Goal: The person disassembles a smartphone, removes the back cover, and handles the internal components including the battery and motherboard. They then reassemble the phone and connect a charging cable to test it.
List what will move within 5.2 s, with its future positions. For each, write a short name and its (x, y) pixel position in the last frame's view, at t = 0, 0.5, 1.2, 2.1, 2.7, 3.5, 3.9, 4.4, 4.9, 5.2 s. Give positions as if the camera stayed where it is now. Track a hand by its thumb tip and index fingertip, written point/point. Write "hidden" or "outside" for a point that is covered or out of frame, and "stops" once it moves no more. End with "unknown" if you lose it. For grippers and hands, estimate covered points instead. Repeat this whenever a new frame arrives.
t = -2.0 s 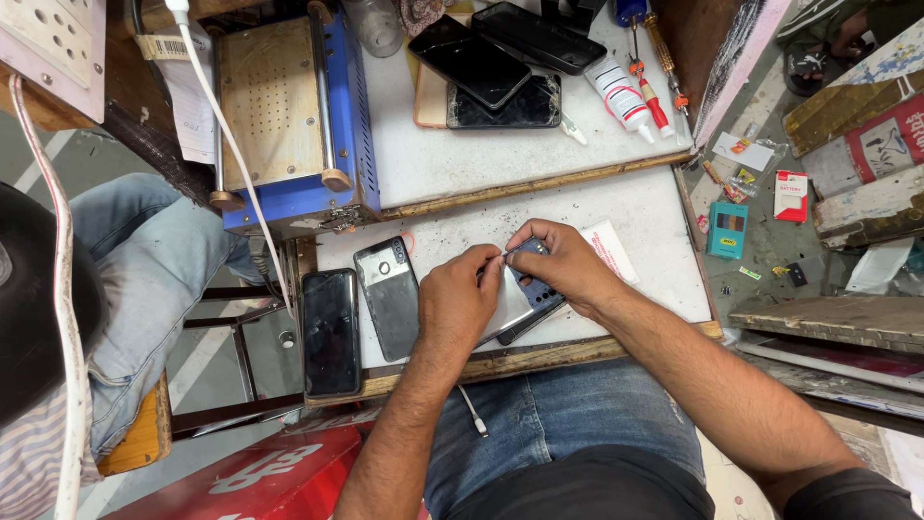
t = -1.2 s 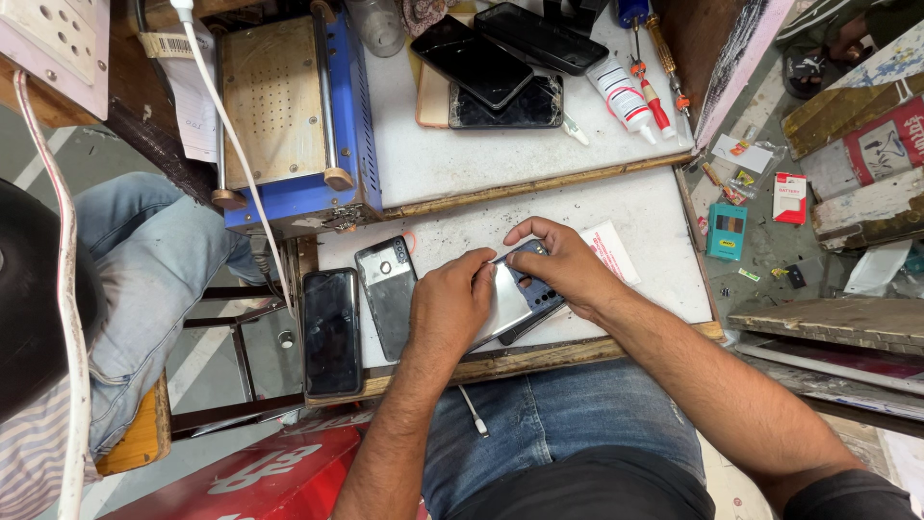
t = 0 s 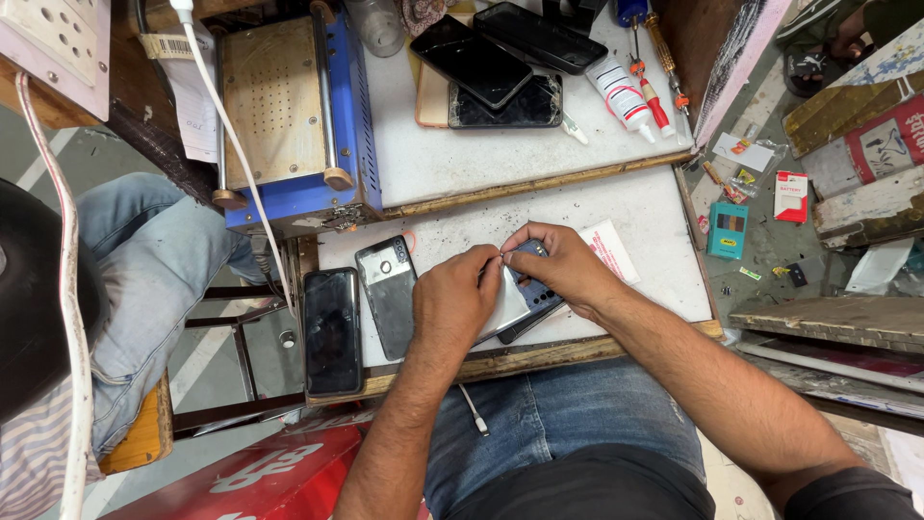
blue phone back housing with silver panel: (510, 295) (510, 296) (514, 292) (584, 252) (636, 240) (543, 278) stops
opened phone with exposed battery and motherboard: (527, 319) (527, 319) (527, 319) (522, 304) (533, 287) (382, 284) (421, 277) (454, 279) (529, 267) (517, 266)
left hand: (499, 262)/(494, 254) (499, 262)/(493, 256) (503, 262)/(494, 256) (510, 295)/(492, 267) (532, 309)/(505, 271) (347, 297)/(395, 257) (406, 283)/(410, 249) (451, 263)/(445, 234) (528, 285)/(540, 251) (506, 284)/(507, 254)
right hand: (506, 259)/(504, 256) (508, 259)/(504, 257) (516, 259)/(506, 241) (614, 209)/(602, 177) (675, 202)/(665, 171) (576, 233)/(554, 220) (569, 240)/(545, 230) (566, 242)/(542, 226) (572, 226)/(544, 229) (568, 234)/(542, 228)

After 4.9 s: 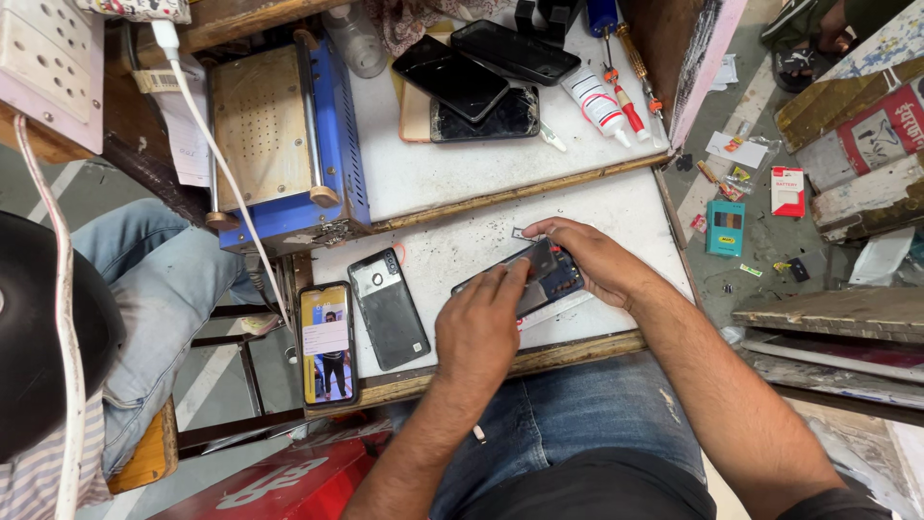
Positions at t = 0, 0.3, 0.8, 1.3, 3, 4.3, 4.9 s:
opened phone with exposed battery and motherboard: (508, 273) (498, 272) (410, 313) (430, 307) stops
black smartphone in a case with working screen: (326, 344) (326, 344) (326, 344) (326, 344) (328, 333) (328, 377) (331, 357)
left hand: (509, 291)/(518, 257) (487, 290)/(488, 261) (408, 301)/(387, 266) (428, 293)/(395, 261) (363, 353)/(299, 325) (374, 389)/(280, 372) (358, 363)/(291, 335)
right hand: (552, 232)/(526, 236) (548, 239)/(523, 235) (573, 244)/(554, 230) (591, 253)/(586, 224) unknown

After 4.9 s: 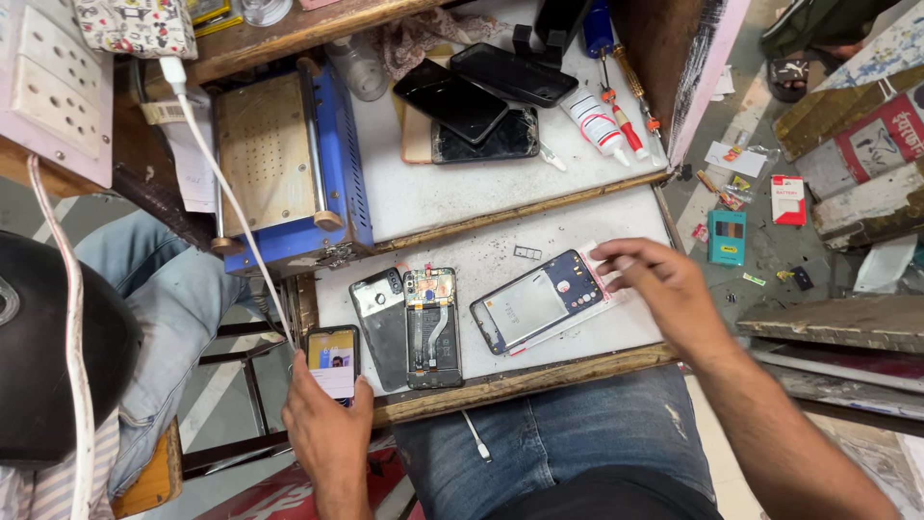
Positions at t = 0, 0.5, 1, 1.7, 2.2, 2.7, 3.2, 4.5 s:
left hand: (362, 384)/(295, 358) (452, 328)/(438, 312) (537, 276)/(535, 263) stops
right hand: (608, 268)/(588, 257) (575, 276)/(569, 254) (555, 274)/(553, 257) (553, 271)/(554, 256) (559, 271)/(555, 258) (559, 267)/(560, 257) (558, 268)/(560, 257) (557, 273)/(554, 264)

